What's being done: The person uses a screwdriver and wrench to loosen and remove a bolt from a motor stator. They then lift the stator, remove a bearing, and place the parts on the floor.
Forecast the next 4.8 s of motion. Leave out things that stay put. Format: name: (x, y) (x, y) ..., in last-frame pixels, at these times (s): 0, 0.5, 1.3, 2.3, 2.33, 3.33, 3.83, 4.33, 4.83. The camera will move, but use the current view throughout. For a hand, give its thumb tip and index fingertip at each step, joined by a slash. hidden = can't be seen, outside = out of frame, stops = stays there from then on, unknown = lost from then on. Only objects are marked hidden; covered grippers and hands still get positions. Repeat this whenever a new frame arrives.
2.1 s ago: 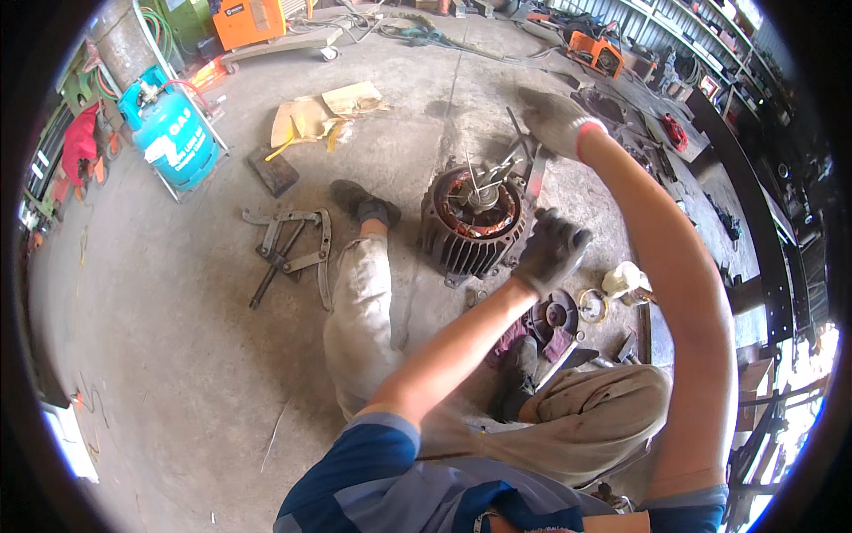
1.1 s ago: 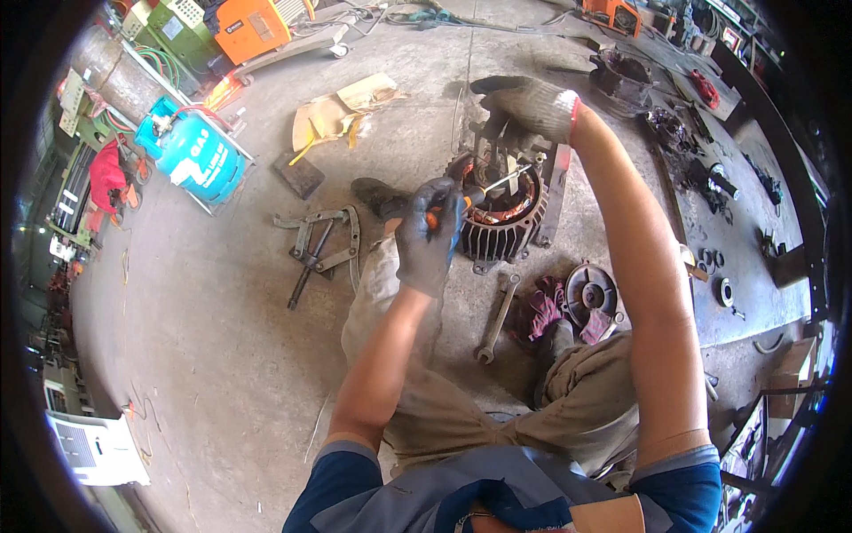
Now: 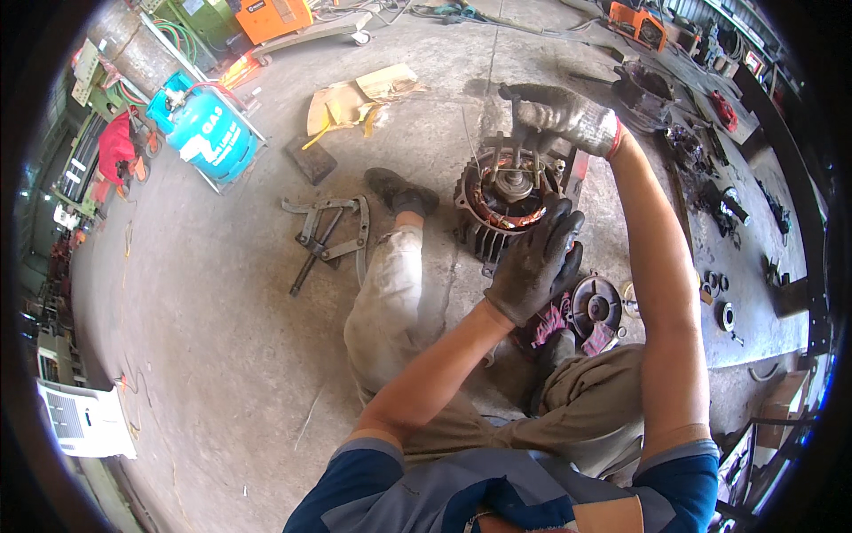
orange and black screwdriver: (567, 235) (541, 243) (531, 246) (500, 196) (500, 195) (424, 177) (415, 185) (470, 176) (487, 183)
small two-jaw bearing puller: (515, 145) (521, 143) (516, 147) (527, 160) (528, 160) (527, 165) (523, 166) (527, 165) (513, 163)
left hand: (574, 250)/(577, 212) (549, 253)/(551, 216) (537, 260)/(531, 227) (474, 194)/(461, 172) (486, 193)/(474, 172) (405, 162)/(416, 165) (391, 170)/(396, 165) (460, 164)/(458, 162) (498, 174)/(469, 133)
right hand: (529, 115)/(507, 90) (536, 132)/(514, 93) (526, 107)/(527, 97) (512, 115)/(538, 132) (513, 115)/(539, 131) (512, 115)/(516, 111) (506, 116)/(508, 105) (509, 116)/(508, 105) (499, 117)/(490, 105)

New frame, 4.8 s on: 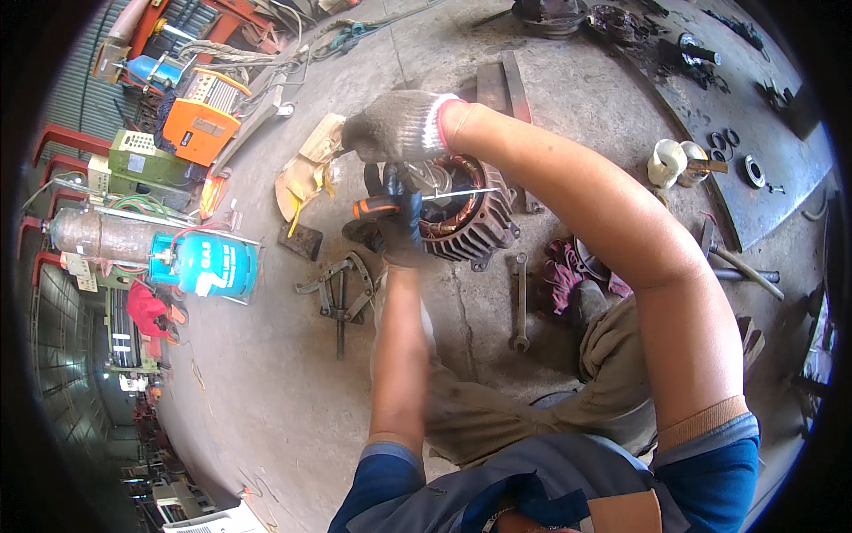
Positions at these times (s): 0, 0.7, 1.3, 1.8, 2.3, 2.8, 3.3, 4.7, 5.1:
orange and black screwdriver: (413, 200) (412, 197) (401, 208) (398, 208) (401, 213) (396, 194) (369, 268) (506, 303) (506, 303)
small two-jaw bearing puller: (415, 173) (404, 171) (403, 176) (401, 176) (408, 188) (413, 167) (397, 224) (488, 307) (488, 307)
large silver combination wrench: (520, 301) (520, 301) (520, 301) (520, 301) (520, 301) (520, 301) (520, 301) (548, 284) (516, 197)
left hand: (414, 188)/(374, 167) (427, 192)/(418, 177) (407, 203)/(396, 181) (402, 202)/(390, 179) (397, 206)/(403, 187) (403, 190)/(388, 165) (395, 260)/(384, 231) (397, 196)/(415, 207) (434, 157)/(433, 171)
right hand: (356, 157)/(354, 144) (369, 165)/(351, 145) (348, 173)/(338, 161) (348, 170)/(349, 170) (350, 179)/(350, 177) (355, 137)/(359, 133) (336, 191)/(356, 199) (574, 268)/(567, 268) (553, 223)/(552, 207)

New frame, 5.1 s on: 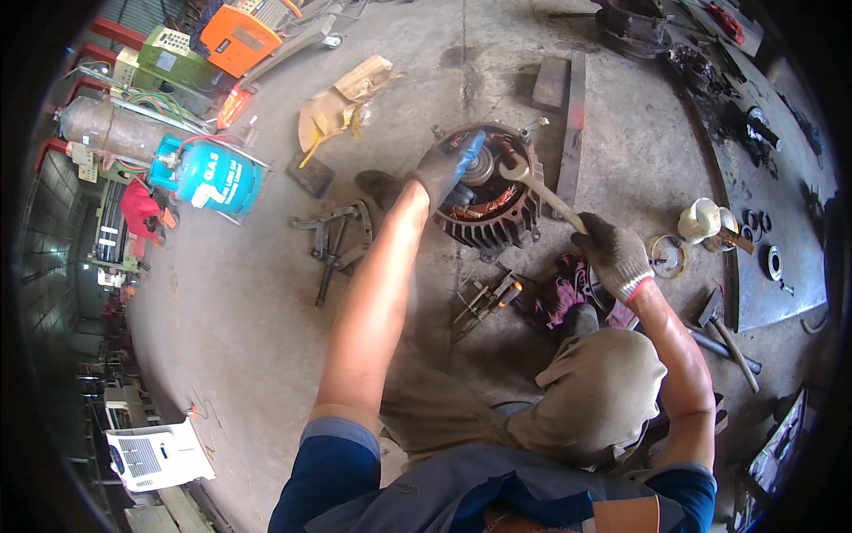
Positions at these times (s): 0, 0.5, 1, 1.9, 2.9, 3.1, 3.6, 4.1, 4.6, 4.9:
large silver combination wrench: (556, 204) (535, 203) (612, 253) (602, 292) (594, 293) stops
round steel ball bearing: (475, 165) (472, 160) (407, 195) (502, 315) (515, 322) stops
steel motor rotor shaft: (470, 161) (470, 161) (470, 161) (470, 161) (452, 166) (447, 168) (450, 169) (449, 168) (440, 172) (457, 170)
left hand: (483, 133)/(474, 146) (473, 128)/(471, 147) (386, 167)/(411, 189) (505, 319)/(497, 303) (448, 172)/(439, 155) (445, 181)/(442, 158) (443, 181)/(455, 164) (446, 182)/(449, 160) (446, 154)/(427, 161) (458, 180)/(459, 158)
right hand: (581, 242)/(584, 225) (552, 237)/(556, 219) (615, 278)/(618, 268) (599, 320)/(605, 309) (595, 327)/(601, 312) stops

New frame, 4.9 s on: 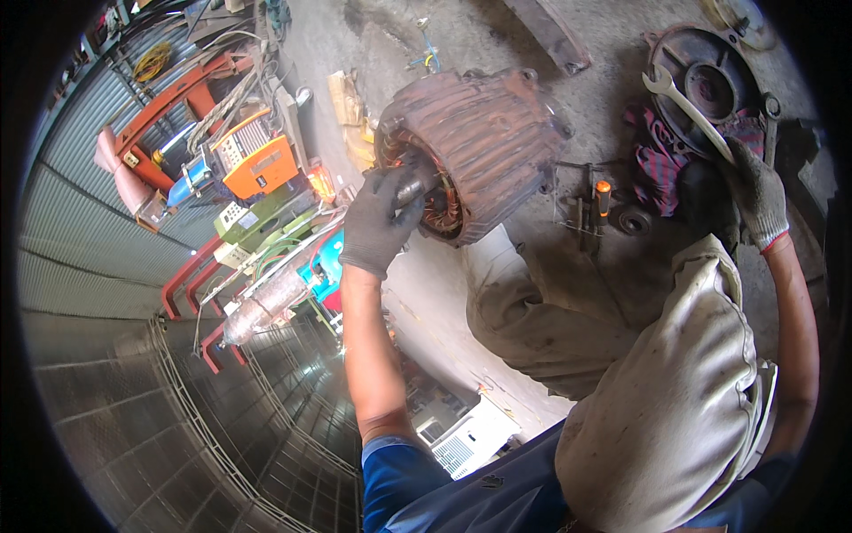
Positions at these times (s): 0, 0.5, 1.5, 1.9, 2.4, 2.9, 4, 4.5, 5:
large silver combination wrench: (702, 123) (704, 121) (704, 119) (706, 115) (706, 113) (709, 114) (744, 118) stops
round steel ball bearing: (634, 220) (634, 220) (634, 220) (634, 220) (634, 220) (634, 220) (625, 202) (589, 190) (459, 382)
steel motor rotor shaft: (410, 189) (412, 185) (405, 189) (413, 182) (421, 177) (420, 176) (430, 149) (428, 170) (397, 206)
left hand: (421, 195)/(404, 171) (406, 174)/(400, 171) (412, 185)/(398, 170) (424, 190)/(409, 169) (412, 163)/(407, 169) (427, 170)/(412, 171) (410, 147)/(410, 144) (384, 149)/(369, 146) (467, 330)/(479, 277)
right hand: (733, 169)/(731, 140) (733, 165)/(731, 138) (732, 164)/(732, 136) (733, 160)/(732, 133) (733, 158)/(732, 130) (732, 158)/(732, 131) (638, 207)/(633, 192) (602, 206)/(603, 98) (522, 341)/(494, 208)

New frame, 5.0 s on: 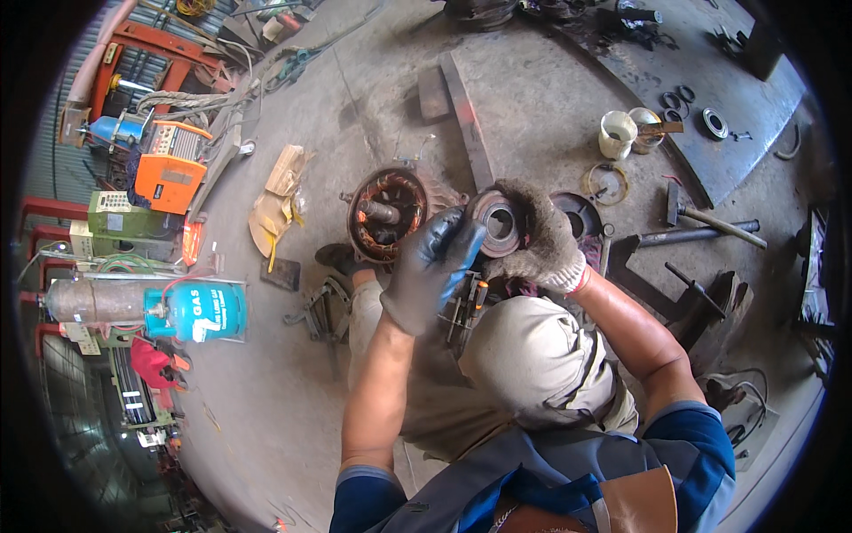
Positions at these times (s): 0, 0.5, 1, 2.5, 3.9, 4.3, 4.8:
round steel ball bearing: (495, 223) (482, 219) (496, 215) (508, 247) (584, 281) (600, 286) (595, 284)
left hand: (474, 232)/(477, 218) (454, 228)/(458, 225) (475, 238)/(471, 208) (493, 259)/(487, 233) (497, 259)/(492, 239) (474, 257)/(475, 231) (466, 252)/(465, 228)
right hand: (485, 271)/(502, 181) (490, 266)/(493, 188) (511, 250)/(496, 199) (515, 263)/(515, 251) (578, 283)/(581, 268) (597, 287)/(601, 276) (593, 286)/(598, 275)

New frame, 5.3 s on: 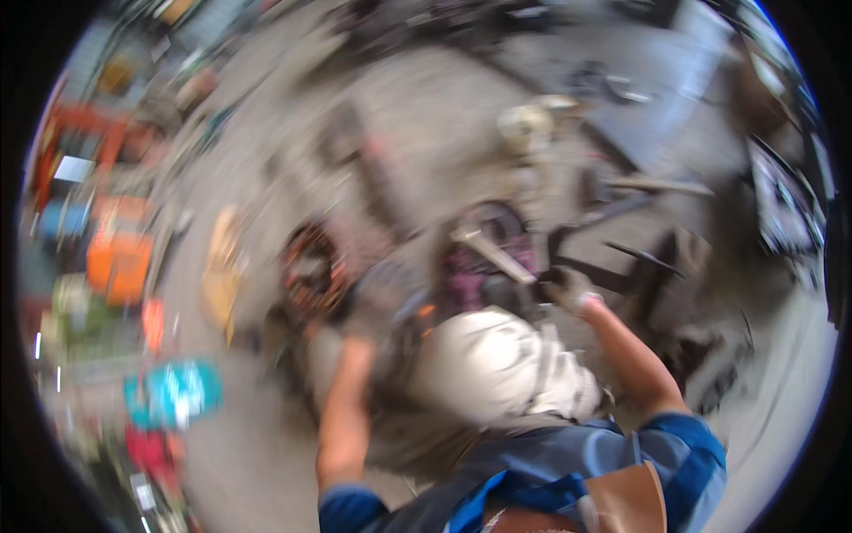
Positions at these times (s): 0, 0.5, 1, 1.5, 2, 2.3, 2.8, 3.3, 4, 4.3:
round steel ball bearing: (547, 286) (543, 286) (543, 286) (539, 283) hidden hidden hidden (565, 259) (522, 225) (500, 208)
left hand: (415, 297)/(412, 275) (289, 272)/(271, 258) (317, 273)/(313, 262) (321, 263)/(312, 260) (265, 230)/(281, 235) (392, 342)/(388, 339) (419, 332)/(402, 319) (405, 327)/(397, 314) (485, 269)/(470, 215) (515, 239)/(492, 180)
right hand: (545, 286)/(545, 279) (545, 284)/(541, 274) (548, 285)/(543, 274) (542, 284)/(537, 275) (545, 281)/(540, 272) (573, 289)/(571, 278) (584, 290)/(585, 277) (576, 265)/(563, 250) (538, 261)/(528, 251) (633, 229)/(626, 229)

